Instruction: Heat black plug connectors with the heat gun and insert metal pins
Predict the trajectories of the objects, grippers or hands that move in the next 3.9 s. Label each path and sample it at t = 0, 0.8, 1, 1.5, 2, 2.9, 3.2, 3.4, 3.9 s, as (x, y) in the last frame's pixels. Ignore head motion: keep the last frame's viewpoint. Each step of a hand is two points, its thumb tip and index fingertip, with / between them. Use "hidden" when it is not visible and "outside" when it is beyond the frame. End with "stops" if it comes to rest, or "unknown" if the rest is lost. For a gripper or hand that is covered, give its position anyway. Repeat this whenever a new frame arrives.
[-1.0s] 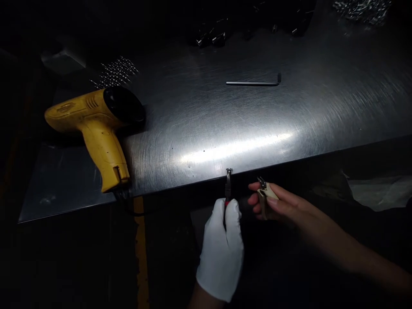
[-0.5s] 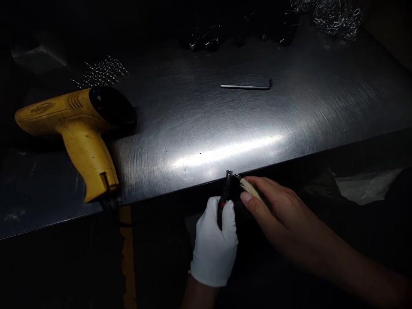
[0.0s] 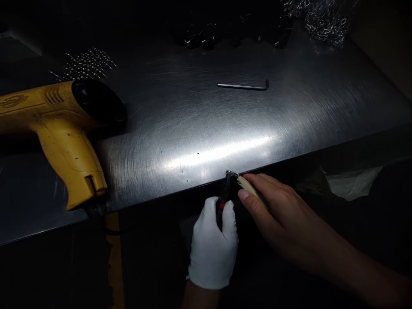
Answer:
left hand: (229, 204)/(228, 208) (225, 207)/(228, 223) (224, 207)/(227, 226) (217, 202)/(231, 222) (223, 203)/(231, 221) (224, 205)/(227, 224) stops
right hand: (243, 195)/(242, 205) (243, 190)/(242, 206) (242, 190)/(246, 208) (240, 187)/(248, 207) (242, 187)/(250, 212) (245, 188)/(249, 209) (246, 186)/(251, 205) (246, 186)/(249, 206) (242, 184)/(252, 207)

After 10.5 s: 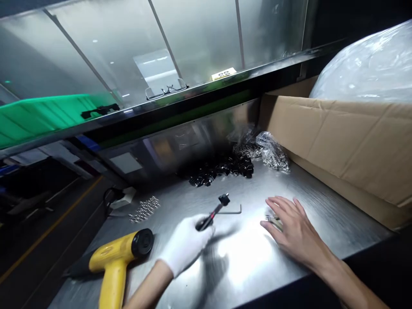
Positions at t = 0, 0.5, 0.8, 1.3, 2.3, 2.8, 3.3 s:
red and black handled pliers: (210, 217) (203, 280) (206, 284) (205, 274) (203, 282) outside outside
cream handled cutters: (275, 221) (283, 232) (283, 232) (283, 232) (283, 232) (283, 232) hidden
black plug connector: (224, 200) (219, 257) (218, 265) (219, 266) (219, 269) outside outside
yellow heat gun: (117, 259) (117, 259) (117, 259) (117, 259) (117, 259) (117, 259) (122, 270)
left hand: (213, 227)/(214, 233) (201, 300)/(201, 305) (205, 307)/(191, 308) (202, 286)/(194, 289) (197, 304)/outside outside outside
right hand: (265, 223)/(264, 204) (220, 263)/(220, 251) (226, 258)/(222, 263) (227, 259)/(224, 259) (218, 276)/(219, 264) (180, 270)/(186, 272) (114, 294)/(129, 283)

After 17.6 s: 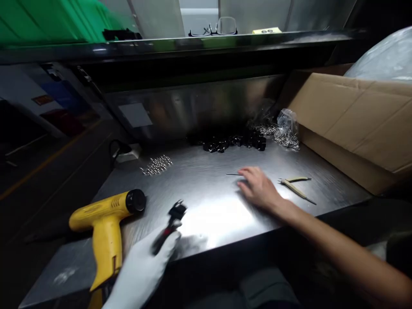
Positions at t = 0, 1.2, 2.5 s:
red and black handled pliers: (167, 233) (197, 273) (200, 269)
black plug connector: (178, 210) (203, 258) (203, 249)
metal hex key: (237, 174) (229, 222) (230, 219)
left hand: (182, 234)/(178, 237) (200, 260)/(187, 291) (202, 259)/(193, 291)
right hand: (238, 183)/(234, 175) (234, 223)/(234, 231) (232, 218)/(231, 227)

